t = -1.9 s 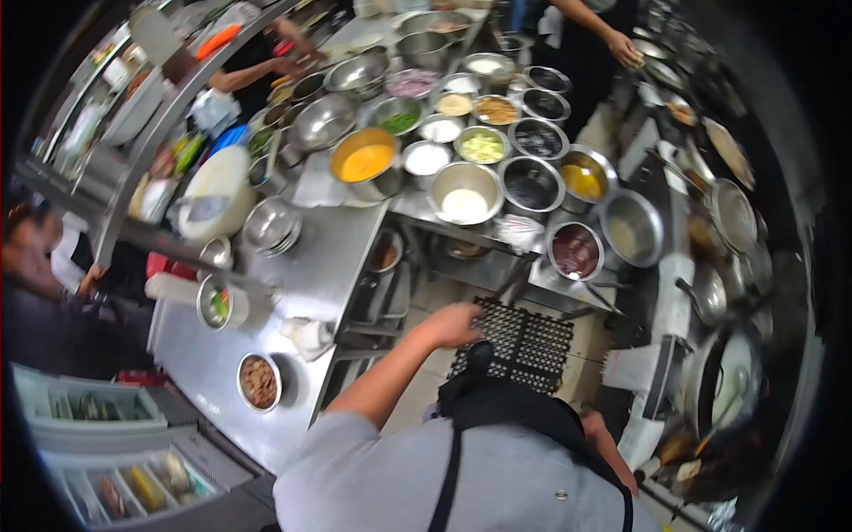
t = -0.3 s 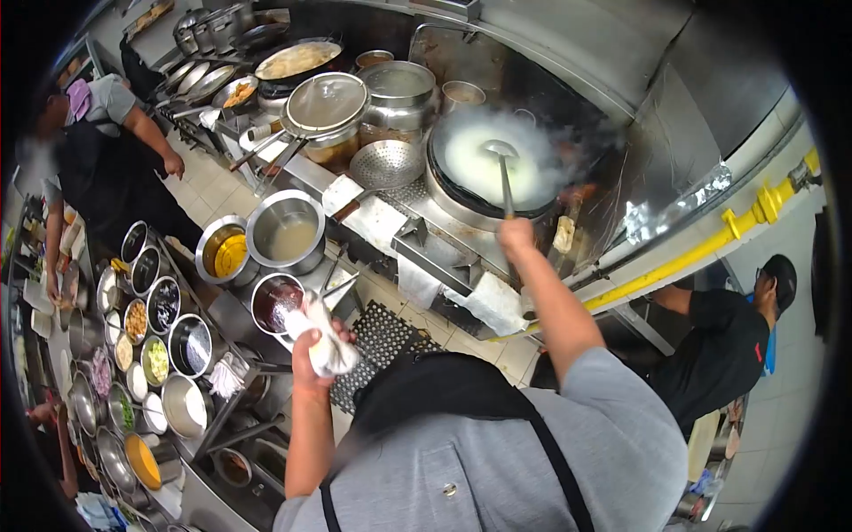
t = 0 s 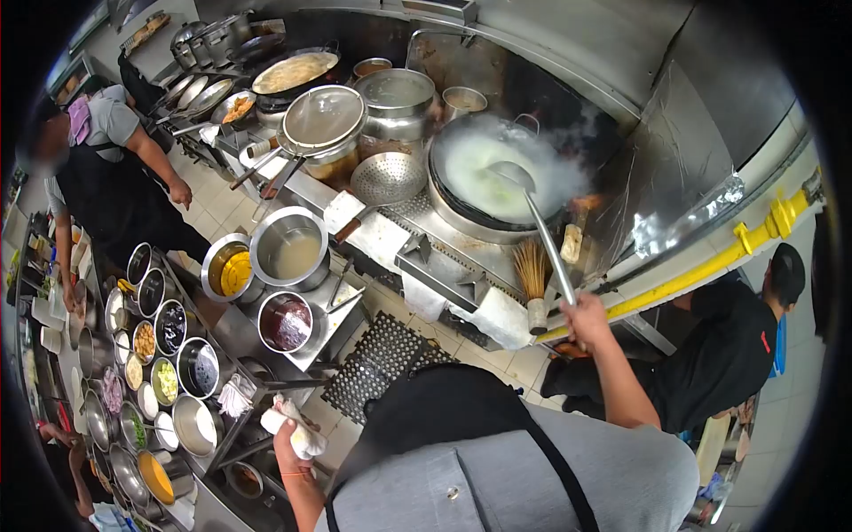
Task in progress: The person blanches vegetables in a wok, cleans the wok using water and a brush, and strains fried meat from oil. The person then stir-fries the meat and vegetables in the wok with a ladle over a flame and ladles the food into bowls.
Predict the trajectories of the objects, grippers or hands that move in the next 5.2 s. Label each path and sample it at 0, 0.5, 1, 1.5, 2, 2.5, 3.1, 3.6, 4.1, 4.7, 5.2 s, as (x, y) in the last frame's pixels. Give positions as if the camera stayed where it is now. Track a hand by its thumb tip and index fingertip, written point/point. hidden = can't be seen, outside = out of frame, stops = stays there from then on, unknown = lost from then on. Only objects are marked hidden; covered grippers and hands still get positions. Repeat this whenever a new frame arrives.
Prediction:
long steel ladle: (539, 226) (539, 189) (544, 196) (527, 214) (529, 207) (535, 198) (534, 205) (555, 175) (532, 191) (510, 185) (519, 177)
white cloth: (294, 430) (331, 409) (326, 427) (362, 409) (334, 418) (329, 442) (345, 423) (373, 399) (376, 258) (221, 74) (231, 89)
stacked mesh strainer and colander: (324, 118) (324, 118) (324, 118) (324, 118) (324, 118) (324, 118) (324, 118) (324, 118) (324, 118) (324, 118) (305, 55)
broccoli and green vegetable pieces: (498, 190) (492, 165) (497, 156) (491, 183) (495, 176) (498, 169) (514, 184) hidden hidden hidden hidden
left hand: (291, 419)/(287, 402) (315, 396)/(307, 371) (318, 416)/(310, 397) (337, 394)/(329, 370) (320, 400)/(310, 375) (321, 428)/(319, 414) (326, 412)/(323, 393) (336, 381)/(337, 360) (343, 311)/(344, 296) (286, 145)/(300, 144) (238, 85)/(260, 83)
right hand: (559, 302)/(558, 308) (543, 226)/(545, 228) (547, 219)/(545, 228) (538, 234)/(528, 238) (541, 251)/(544, 253) (536, 219)/(537, 228) (544, 259)/(545, 259) (543, 221)/(545, 227) (543, 241)/(543, 248) (514, 250)/(516, 244) (516, 226)/(518, 227)

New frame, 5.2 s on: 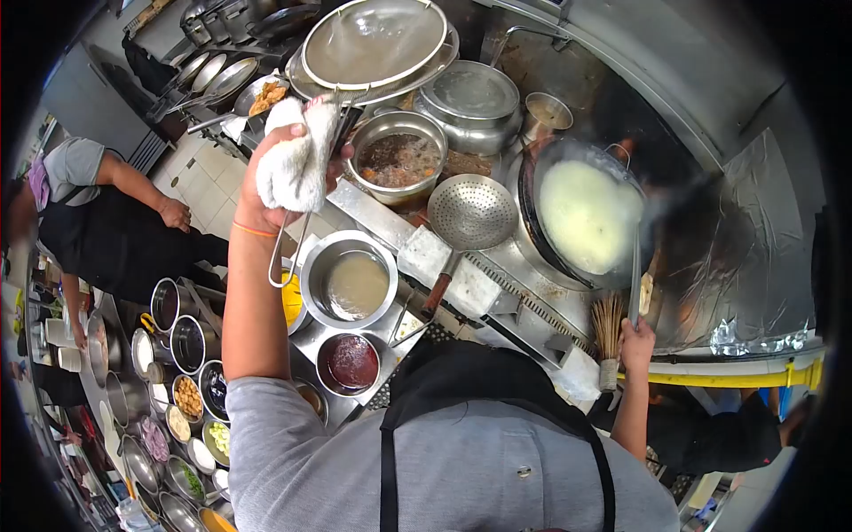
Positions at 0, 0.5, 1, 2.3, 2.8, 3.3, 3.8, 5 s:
long steel ladle: (636, 263) (609, 271) (621, 294) (629, 265) (626, 276) (644, 279) (638, 242) (622, 280)
white cloth: (298, 157) (356, 238) (317, 250) (452, 326) (492, 317) (497, 323) (493, 317) (503, 317)
stacked mesh strainer and colander: (374, 47) (401, 141) (391, 134) stops
broccoli and green vegetable pieces: hidden hidden hidden (568, 217) (562, 227) (574, 213) (584, 200) (565, 235)
left hand: (298, 125)/(338, 117) (357, 217)/(378, 215) (316, 225)/(315, 205) (451, 319)/(461, 304) (500, 305)/(504, 292) (506, 312)/(506, 306) (503, 311)/(505, 306) (515, 304)/(515, 298)
right hand: (625, 318)/(624, 316) (625, 314)/(614, 312) (638, 383)/(640, 368) (631, 310)/(628, 311) (634, 363)/(635, 345) (650, 347)/(656, 330) (634, 303)/(635, 295) (631, 374)/(633, 358)

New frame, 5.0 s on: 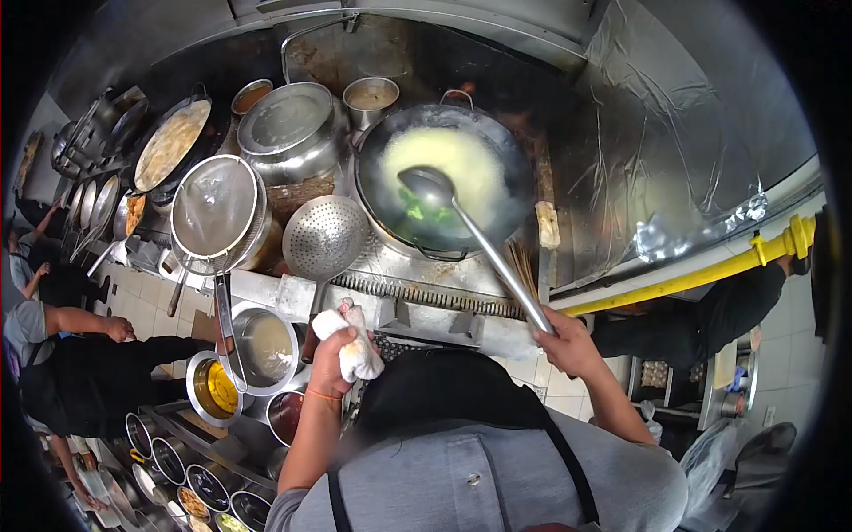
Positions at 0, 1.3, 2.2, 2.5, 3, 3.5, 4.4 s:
long steel ladle: (479, 238) (444, 158) (256, 74) (414, 47) (296, 137) (404, 111) (507, 127)
white cloth: (350, 342) (427, 379) (370, 349) (395, 316) (423, 301) (426, 260) (423, 317)
black wok: (445, 180) (399, 285) (352, 221) (399, 195) (424, 206) (441, 177) (426, 229)
broccoli and green vegetable pieces: (429, 209) hidden hidden (318, 245) stops
left hand: (352, 326)/(360, 316) (423, 355)/(435, 357) (387, 341)/(394, 333) (402, 322)/(405, 311) (417, 282)/(428, 286) (432, 241)/(439, 246) (420, 297)/(425, 297)
right hand: (535, 336)/(534, 314) (512, 166)/(512, 165) (324, 11)/(339, 3) (492, 49)/(485, 25) (312, 137)/(316, 141) (459, 119)/(433, 130) (557, 176)/(565, 175)

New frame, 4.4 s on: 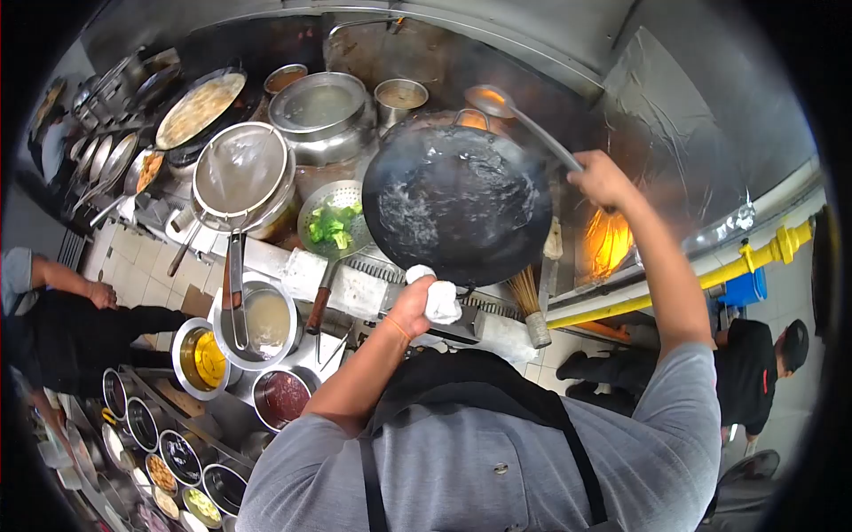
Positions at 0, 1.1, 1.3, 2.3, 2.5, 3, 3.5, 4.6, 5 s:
long steel ladle: (535, 129) (482, 52) (550, 118) (559, 234) (546, 206) (518, 192) outside outside outside
white cloth: (437, 297) (396, 315) (426, 302) (424, 313) (437, 293) (455, 251) (320, 504) outside outside
black wok: (457, 205) (458, 183) (472, 198) (480, 203) (470, 196) (467, 183) (455, 184) stops
left hand: (436, 277)/(441, 277) (403, 297)/(422, 290) (432, 288)/(438, 292) (435, 311)/(420, 299) (442, 286)/(441, 283) (455, 231)/(464, 237) (330, 510)/(319, 487) outside outside
right hand: (574, 176)/(581, 177) (579, 64)/(577, 67) (611, 164)/(602, 153) (568, 325)/(574, 303) (564, 291)/(570, 267) (583, 319)/(570, 293) outside (114, 524)/(115, 524) (119, 531)/outside

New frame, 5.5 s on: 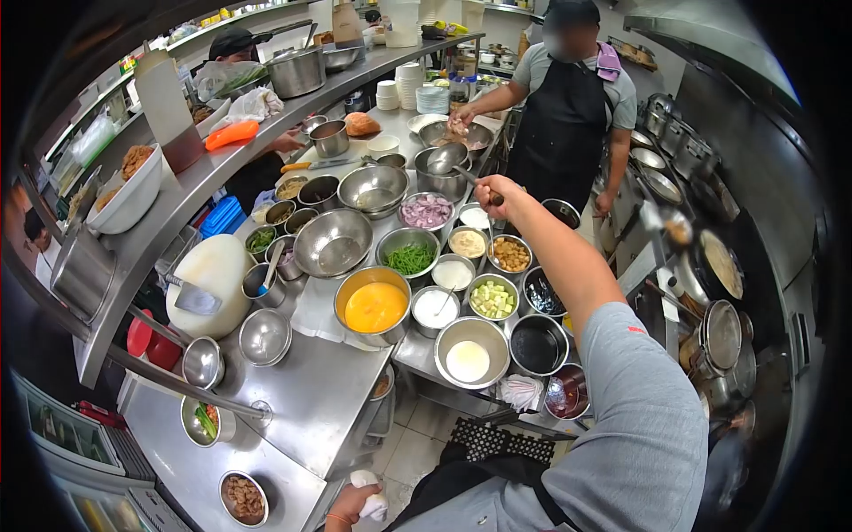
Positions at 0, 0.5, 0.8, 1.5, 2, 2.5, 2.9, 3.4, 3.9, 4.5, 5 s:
long steel ladle: (469, 177) (453, 219) (496, 420) outside (717, 506) (615, 374) (599, 343) (673, 395) (717, 517) (667, 473) (513, 403)
white cloth: (369, 496) (377, 479) (448, 528) outside outside (454, 476) (429, 472) (496, 494) (552, 529) (499, 489) (439, 381)
left hand: (377, 487)/(375, 483) (390, 477)/(391, 457) outside/(473, 510) outside outside/(570, 520) (468, 478)/(477, 466) (444, 469)/(450, 459) (510, 494)/(518, 482) (563, 530)/(567, 522) (508, 488)/(505, 481) (448, 370)/(437, 365)
right hand: (476, 178)/(483, 182) (512, 234)/(492, 247) (596, 441)/(560, 455) unknown

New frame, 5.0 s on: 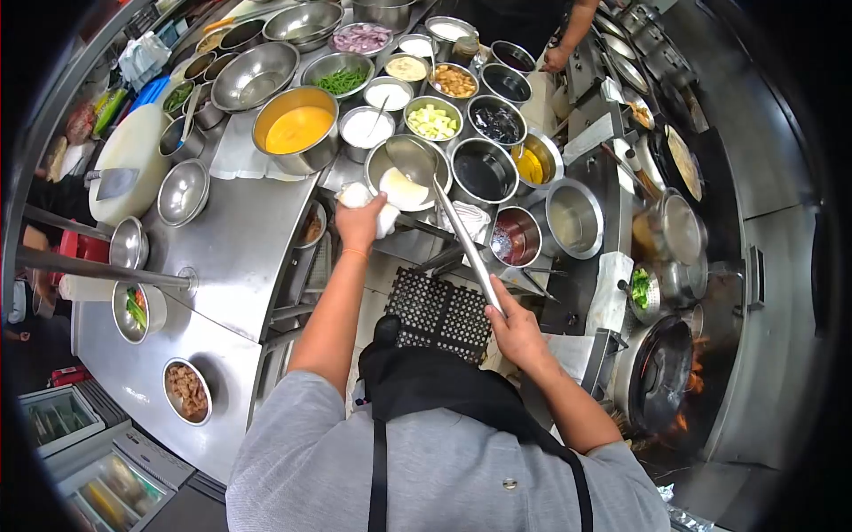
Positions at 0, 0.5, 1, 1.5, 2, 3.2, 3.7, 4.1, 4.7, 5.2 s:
long steel ladle: (457, 229) (441, 232) (530, 255) (687, 410) (671, 402) (671, 417) (680, 400) (669, 422) (681, 411) (681, 412)
white cloth: (369, 209) (375, 204) (361, 228) (517, 338) (653, 277) (677, 358) (636, 313) (658, 346) (647, 383) (665, 390)
perforated skimmer with wooden handle: (646, 291) (646, 291) (646, 291) (646, 291) (646, 291) (701, 346) (673, 311) stops
broccoli and green vegetable pieces: (640, 287) (640, 287) (640, 287) (640, 287) (640, 287) (684, 357) (666, 374) (675, 373) stops
left hand: (379, 195)/(366, 191) (386, 196)/(370, 186) (375, 218)/(365, 211) (529, 331)/(526, 327) (665, 277)/(661, 276) (681, 363)/(680, 360) (644, 312)/(639, 316) (666, 343)/(666, 349) (651, 385)/(650, 392) (670, 391)/(670, 396)
right hand: (492, 308)/(495, 274) (480, 317)/(483, 283) (585, 344)/(565, 317) (663, 449)/(670, 437) (655, 423)/(659, 420) (653, 430)/(655, 427) (655, 436)/(666, 423) (639, 465)/(654, 454) (658, 450)/(669, 437) (659, 456)/(669, 442)

